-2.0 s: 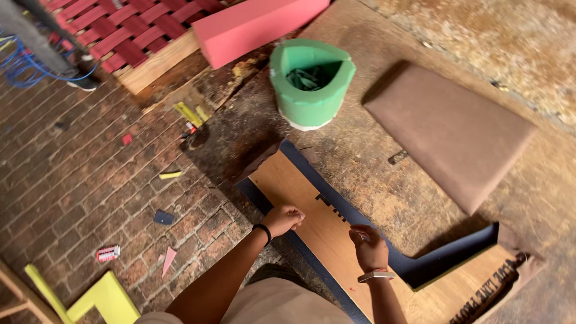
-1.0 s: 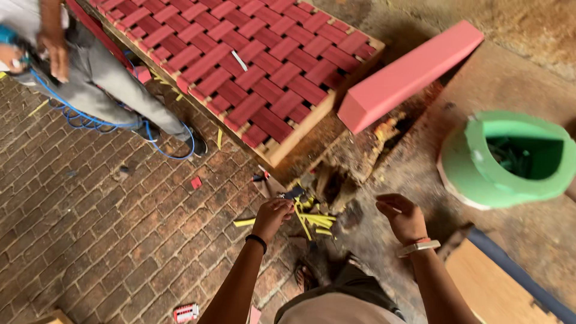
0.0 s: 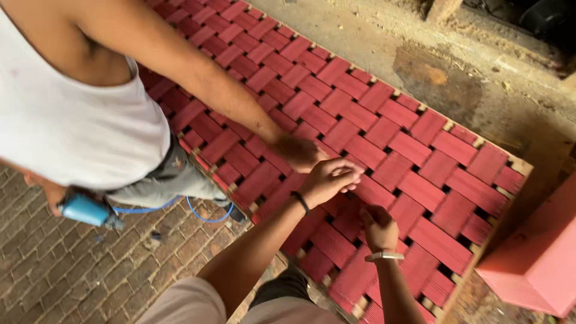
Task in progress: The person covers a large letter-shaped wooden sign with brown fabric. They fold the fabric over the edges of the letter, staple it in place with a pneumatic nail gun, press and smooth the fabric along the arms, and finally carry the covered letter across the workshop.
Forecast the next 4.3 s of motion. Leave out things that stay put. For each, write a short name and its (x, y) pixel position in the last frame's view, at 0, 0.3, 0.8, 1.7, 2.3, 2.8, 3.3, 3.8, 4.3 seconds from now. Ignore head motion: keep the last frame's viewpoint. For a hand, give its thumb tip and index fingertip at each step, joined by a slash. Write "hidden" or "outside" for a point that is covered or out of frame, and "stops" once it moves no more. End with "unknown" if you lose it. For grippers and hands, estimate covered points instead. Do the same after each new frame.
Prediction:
large metal scissors: hidden (164, 28) (158, 41) (215, 76) outside outside hidden hidden outside
left hand: (353, 173)/(359, 172) (315, 102)/(312, 93) (185, 63)/(164, 46) (232, 117)/(230, 108) outside outside outside outside outside
right hand: (365, 210)/(367, 209) (352, 204)/(356, 202) (285, 138)/(307, 118) (288, 152)/(301, 131) outside outside outside outside outside

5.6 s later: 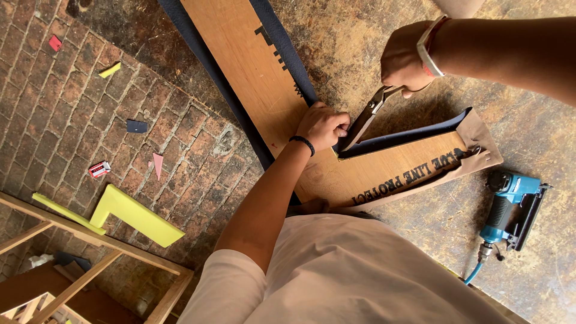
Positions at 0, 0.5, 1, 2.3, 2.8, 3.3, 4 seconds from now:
L-shaped wooden panel with brown fabric: (281, 112) (282, 113) (287, 122) (289, 127) (294, 127) (302, 128) (306, 126)
large metal scissors: (374, 104) (397, 94) (384, 102) stops
blue pneumatic staple gun: (511, 207) (511, 207) (511, 207) (511, 207) (512, 208) (411, 194) (392, 179)
left hand: (345, 130)/(340, 130) (343, 131)/(343, 129) (338, 168)/(330, 154) (346, 157)/(336, 154) (348, 160)/(337, 146) (360, 162)/(350, 147) (365, 160)/(356, 150)
right hand: (408, 99)/(418, 72) (440, 88)/(444, 72) (383, 143)/(377, 125) (362, 170)/(357, 167) (467, 205)/(523, 211) (398, 199)/(401, 204) (383, 188)/(391, 200)

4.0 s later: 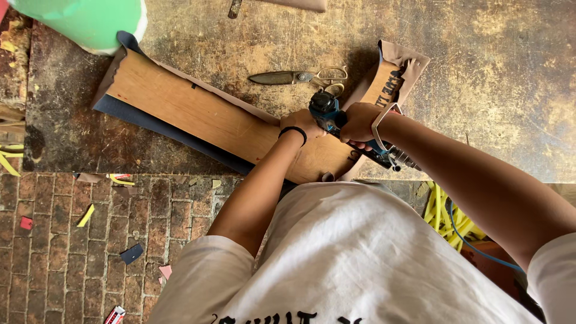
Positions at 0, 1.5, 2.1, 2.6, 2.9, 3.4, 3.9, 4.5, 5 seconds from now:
L-shaped wooden panel with brown fabric: (261, 140) (257, 143) (257, 148) (257, 142) (253, 141) (251, 143) (254, 145) (254, 143) (241, 158)
blue pneumatic staple gun: (342, 124) (376, 127) (376, 115) (323, 127) (319, 128) (316, 131) (449, 112) (465, 87) (466, 97)
left hand: (323, 135)/(312, 133) (309, 147)/(308, 148) (304, 154)/(309, 150) (309, 152)/(312, 145) (308, 153)/(311, 148) (304, 154)/(302, 156) (297, 150)/(299, 151) (298, 140)/(290, 127) (360, 89)/(349, 99)
right hand: (344, 138)/(356, 142) (317, 162)/(323, 151) (358, 136)/(380, 107) (323, 145)/(330, 150) (321, 146)/(328, 151) (315, 148)/(326, 154) (433, 131)/(452, 106) (413, 83)/(416, 68) (372, 96)/(384, 74)

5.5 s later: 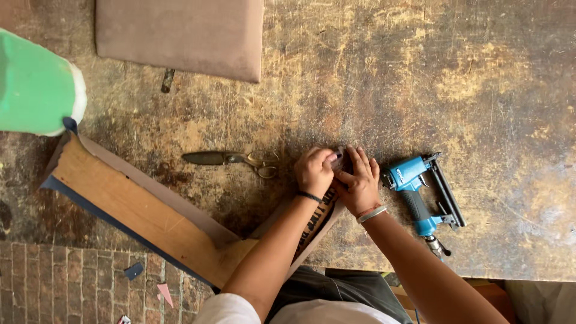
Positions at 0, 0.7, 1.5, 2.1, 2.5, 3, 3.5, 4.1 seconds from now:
L-shaped wooden panel with brown fabric: (180, 238) (184, 238) (188, 234) (198, 236) (216, 208) (303, 209) (296, 220) (252, 222)
blue pneumatic staple gun: (421, 191) (423, 183) (355, 172) (358, 183) (256, 206) (266, 214) (250, 227) (250, 227)
left hand: (330, 153)/(330, 153) (348, 178)/(344, 156) (353, 175)/(351, 161) (277, 190)/(280, 176) (228, 215)/(223, 220) (150, 175)/(152, 173) (169, 162)/(179, 165) (179, 191)/(187, 180)
right hand: (333, 181)/(332, 171) (402, 192)/(433, 169) (363, 166)/(375, 174) (359, 190)/(359, 173) (280, 215)/(276, 180) (283, 224)/(276, 199) (181, 182)/(179, 160) (165, 185)/(162, 188)

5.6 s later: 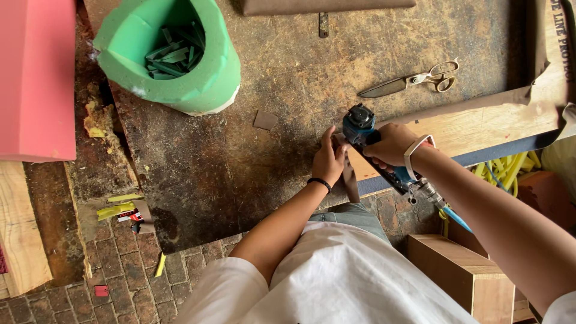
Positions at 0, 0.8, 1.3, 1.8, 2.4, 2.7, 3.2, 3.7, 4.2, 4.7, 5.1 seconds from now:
L-shaped wooden panel with brown fabric: (491, 124) (495, 124) (458, 119) (450, 109) (453, 107) (467, 119) (476, 128) (482, 133) (469, 137) (472, 137) (463, 133)
blue pneumatic staple gun: (373, 144) (396, 134) (426, 117) (419, 117) (419, 117) (419, 117) (436, 131) (423, 184) (370, 214) (367, 207) (419, 218)
left hand: (345, 145)/(331, 124) (340, 149)/(317, 125) (312, 170)/(298, 156) (305, 158)/(307, 160) (308, 149)/(303, 155) (309, 166)/(306, 110) (325, 157)/(318, 127) (341, 180)/(326, 158) (339, 180)/(324, 158) (339, 174)/(324, 155) (334, 166)/(325, 145)
right hand: (364, 152)/(375, 160) (390, 151)/(395, 139) (392, 140)/(384, 128) (311, 150)/(304, 150) (314, 157)/(309, 148) (311, 153)/(313, 147) (409, 152)/(409, 137) (401, 200)/(412, 180) (350, 228)/(359, 226) (349, 215)/(357, 212) (391, 222)/(394, 229)

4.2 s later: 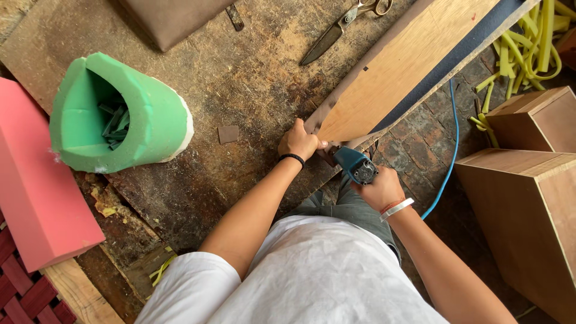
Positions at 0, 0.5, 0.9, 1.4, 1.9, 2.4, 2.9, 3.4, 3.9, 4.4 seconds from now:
L-shaped wooden panel with brown fabric: (436, 31) (441, 29) (434, 30) (429, 21) (413, 28) (415, 27) (420, 29) (420, 25) (427, 17) (419, 23)
blue pneumatic staple gun: (356, 166) (349, 161) (408, 147) (535, 49) outside outside outside outside outside (511, 32)
left hand: (325, 144)/(303, 130) (324, 138)/(303, 126) (316, 133)/(301, 116) (386, 63)/(367, 37) (404, 37)/(375, 13) (399, 40)/(370, 19) (405, 39)/(370, 21) (420, 67)/(388, 11) (422, 59)/(387, 4) (422, 59)/(387, 6)
right hand: (354, 185)/(364, 179) (346, 174)/(355, 167) (391, 162)/(400, 166) (487, 71)/(490, 84) outside (466, 9)/(469, 15) (430, 62)/(436, 76) (416, 48)/(415, 54) outside (495, 65)/(496, 56)

